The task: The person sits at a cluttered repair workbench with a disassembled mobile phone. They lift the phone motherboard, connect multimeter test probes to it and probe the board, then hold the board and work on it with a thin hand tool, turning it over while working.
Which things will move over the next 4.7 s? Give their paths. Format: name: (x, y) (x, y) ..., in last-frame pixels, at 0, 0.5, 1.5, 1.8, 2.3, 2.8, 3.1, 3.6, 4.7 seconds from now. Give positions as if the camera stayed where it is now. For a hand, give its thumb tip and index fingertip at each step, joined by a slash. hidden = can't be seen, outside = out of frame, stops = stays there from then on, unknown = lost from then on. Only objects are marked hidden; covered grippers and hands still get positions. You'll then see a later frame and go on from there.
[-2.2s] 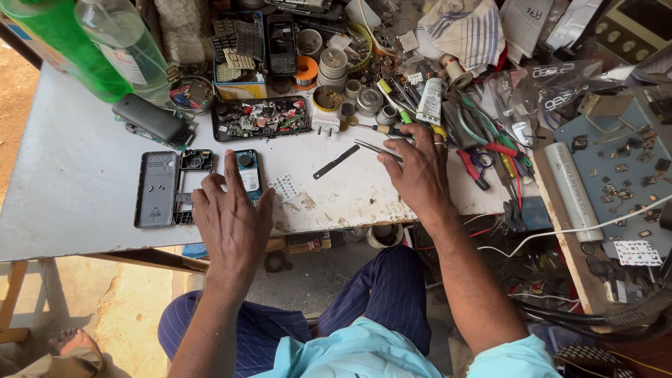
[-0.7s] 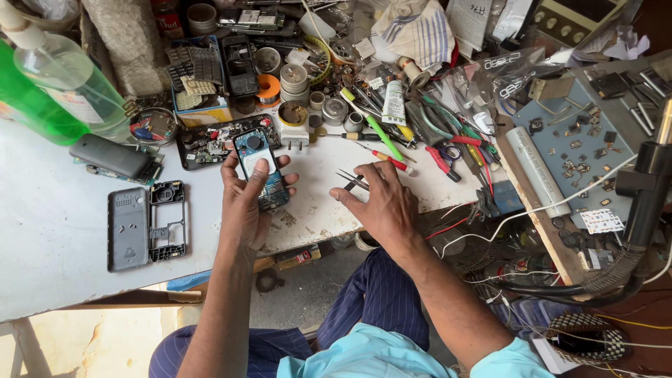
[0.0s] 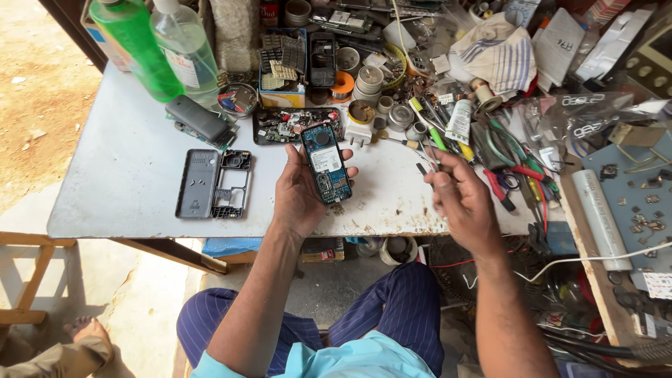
metal tweezers: (433, 168) (396, 194) (379, 200) (375, 217) (372, 232) (398, 216) (370, 215) (353, 226) (399, 177)
left hand: (285, 146)/(328, 137) (276, 152)/(313, 140) (279, 155)/(316, 142) (280, 156)/(315, 142) (292, 155)/(339, 161) (296, 157)/(301, 126) (293, 159)/(298, 122) (299, 160)/(291, 123) (323, 167)/(312, 130)
right hand: (436, 177)/(433, 150) (379, 189)/(377, 171) (362, 202)/(361, 193) (357, 211)/(360, 206) (359, 219)/(358, 223) (373, 211)/(384, 204) (347, 209)/(358, 203) (337, 216)/(341, 216) (399, 187)/(402, 167)

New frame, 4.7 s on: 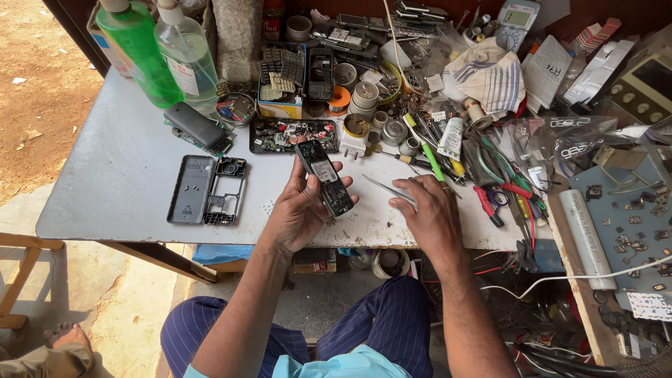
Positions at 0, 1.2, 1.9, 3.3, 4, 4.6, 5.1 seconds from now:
blue phone motherboard with screen: (324, 177) (380, 171) (382, 171) (366, 185) (378, 177) stops
black phone front housing with keypad: (329, 183) (333, 181) (228, 181) (218, 188) stops
metal tweezers: (390, 190) hidden hidden (415, 172) stops
left hand: (313, 176)/(306, 141) (315, 174)/(314, 143) (215, 175)/(197, 148) (346, 174)/(337, 155) (356, 189)/(355, 174) (360, 216)/(364, 199) (355, 195)/(355, 185)
right hand: (389, 200)/(392, 181) (404, 193)/(405, 177) (405, 193)/(407, 176) (406, 195)/(391, 195) (397, 200)/(386, 171) (399, 196)/(384, 166) (398, 202)/(383, 173)

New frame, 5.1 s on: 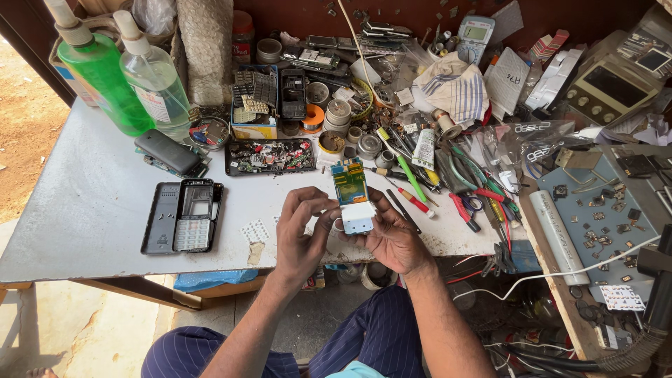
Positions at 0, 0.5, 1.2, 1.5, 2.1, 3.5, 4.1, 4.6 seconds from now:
blue phone motherboard with screen: (354, 196) (353, 196) (338, 196) (335, 195) (331, 195) (338, 209) (348, 221) (350, 223)
left hand: (334, 213)/(332, 204) (329, 191)/(320, 177) (325, 195)/(309, 174) (322, 196)/(321, 181) (309, 191)/(320, 182) (317, 207)/(321, 195) (322, 214)/(312, 190) (324, 220)/(323, 199)
right hand: (377, 217)/(360, 189) (378, 212)/(360, 187) (371, 218)/(351, 190) (354, 230)/(358, 183) (334, 235)/(373, 192) (345, 249)/(380, 200) (344, 258)/(385, 212) (339, 265)/(383, 216)

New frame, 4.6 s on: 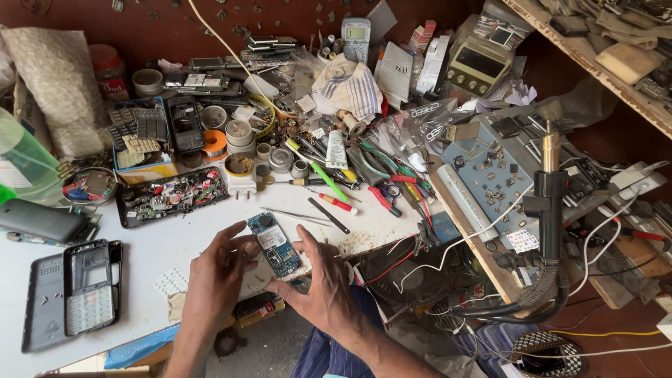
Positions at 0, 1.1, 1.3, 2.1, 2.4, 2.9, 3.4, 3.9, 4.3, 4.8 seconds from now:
multimeter probe with red lead: hidden (386, 276) (389, 274) outside (402, 362) (321, 330) (297, 316) (273, 293) (273, 266) (244, 222)
grey multimeter probe with black lead: hidden hidden hidden hidden hidden (324, 322) (304, 317) (295, 299) (332, 270) (327, 234)
left hand: (248, 247)/(243, 226) (216, 252)/(213, 245) (215, 251)/(212, 244) (188, 257)/(185, 249) (252, 315)/(254, 297) (323, 350)/(315, 326) (310, 322)/(290, 312) (295, 300)/(305, 293) (291, 283)/(296, 267) (259, 229)/(261, 222)
right hand: (273, 289)/(306, 227) (399, 272)/(417, 262) (398, 253)/(401, 249) (424, 350)/(413, 349) (404, 365)/(387, 357) (350, 241)/(337, 232) (348, 237)/(334, 228) (305, 281)/(292, 245) (335, 275)/(328, 264) (316, 242)/(309, 236)

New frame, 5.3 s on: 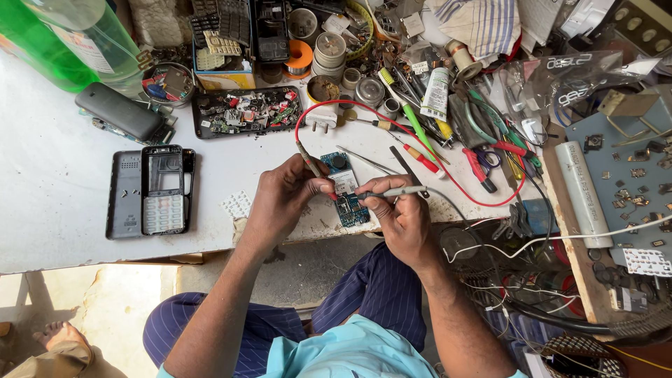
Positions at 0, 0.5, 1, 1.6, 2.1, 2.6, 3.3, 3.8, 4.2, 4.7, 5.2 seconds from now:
grey multimeter probe with black lead: (392, 192) (391, 194) (391, 190) (398, 194) (395, 196) (394, 190) (383, 186) stops
left hand: (330, 183)/(327, 176) (334, 183)/(326, 179) (334, 187)/(327, 181) (335, 188)/(329, 184) (335, 186)/(328, 182) (336, 186)/(328, 182) (337, 187)/(330, 180) (339, 185)/(329, 180) (337, 188)/(325, 184) (337, 189)/(321, 186) (339, 189)/(320, 188)
right hand: (370, 199)/(376, 190) (369, 201)/(372, 191) (369, 200)/(371, 191) (376, 203)/(378, 194) (374, 208)/(378, 198) (373, 203)/(377, 191) (362, 204)/(364, 192) stops

